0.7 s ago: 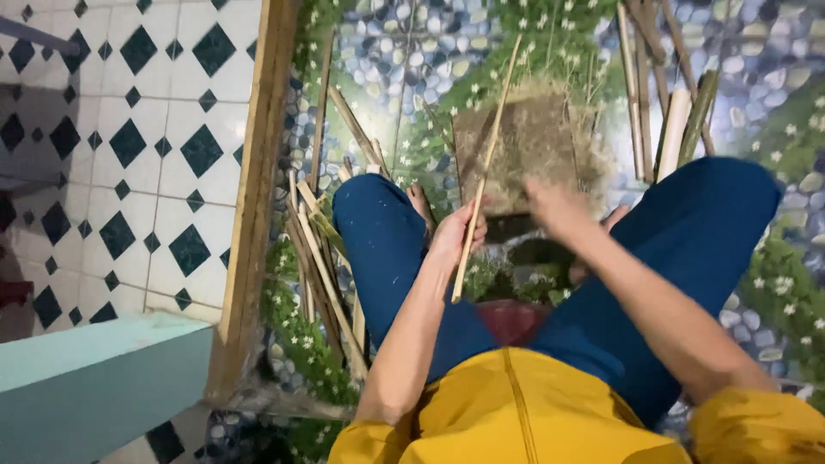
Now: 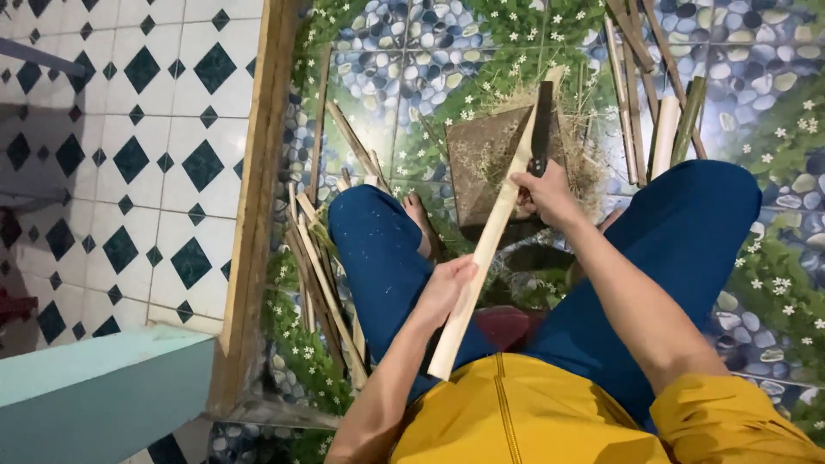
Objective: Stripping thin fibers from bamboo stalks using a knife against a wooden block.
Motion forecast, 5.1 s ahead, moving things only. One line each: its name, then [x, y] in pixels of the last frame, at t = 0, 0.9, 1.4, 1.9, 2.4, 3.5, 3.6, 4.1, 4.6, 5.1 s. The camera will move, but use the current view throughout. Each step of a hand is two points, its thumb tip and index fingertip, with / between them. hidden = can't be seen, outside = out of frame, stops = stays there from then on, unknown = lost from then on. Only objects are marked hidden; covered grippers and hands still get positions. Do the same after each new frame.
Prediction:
long split bamboo strip: [495, 226] [469, 239] [464, 259] [453, 274] [450, 275] [448, 275] [447, 278] [448, 273] [450, 271] [459, 272]
dark-bladed knife: [541, 133] [538, 151] [551, 133] [490, 235] [500, 194] [509, 184] [527, 155] [510, 181] [496, 203] [521, 177]
left hand: [475, 266]/[480, 257] [478, 205]/[487, 197] [468, 232]/[474, 219] [469, 243]/[468, 231] [462, 240]/[458, 225] [456, 234]/[462, 224] [456, 236]/[462, 227] [465, 223]/[471, 234] [470, 230]/[470, 226] [470, 233]/[482, 238]
right hand: [514, 174]/[522, 174] [541, 179]/[545, 173] [560, 165]/[562, 154] [528, 242]/[514, 228] [530, 215]/[524, 197] [527, 218]/[527, 213] [544, 187]/[543, 182] [524, 203]/[522, 193] [517, 225]/[510, 214] [538, 197]/[540, 193]

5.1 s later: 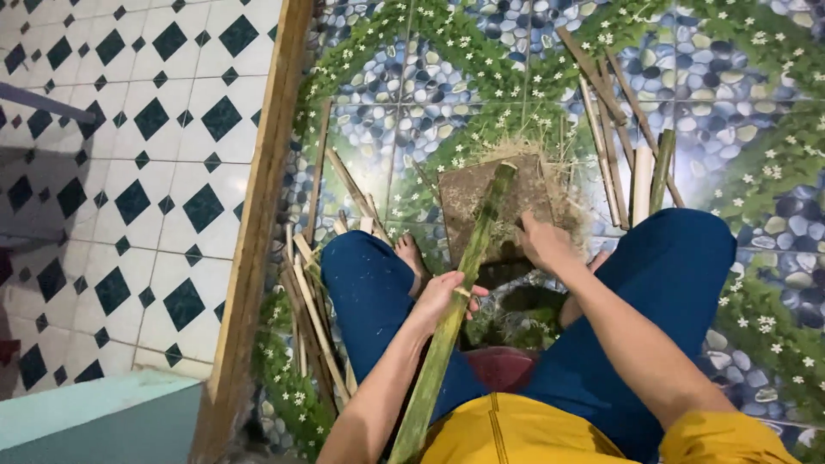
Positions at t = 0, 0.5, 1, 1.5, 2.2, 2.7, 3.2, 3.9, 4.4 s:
dark-bladed knife: [511, 220] [483, 276] [487, 254] [521, 178] [519, 167] [515, 185] [479, 264] [538, 194] [494, 237]
left hand: [464, 275]/[475, 279] [450, 271]/[451, 267] [454, 267]/[461, 263] [450, 275]/[458, 268] [451, 266]/[454, 258] [452, 272]/[455, 265] [456, 273]/[469, 279] [458, 275]/[476, 271] [464, 258]/[477, 281]
right hand: [528, 239]/[529, 235] [507, 294]/[499, 276] [508, 273]/[505, 267] [537, 212]/[537, 188] [531, 197]/[535, 192] [526, 206]/[530, 207] [503, 279]/[499, 271] [549, 220]/[553, 207] [513, 257]/[517, 249]

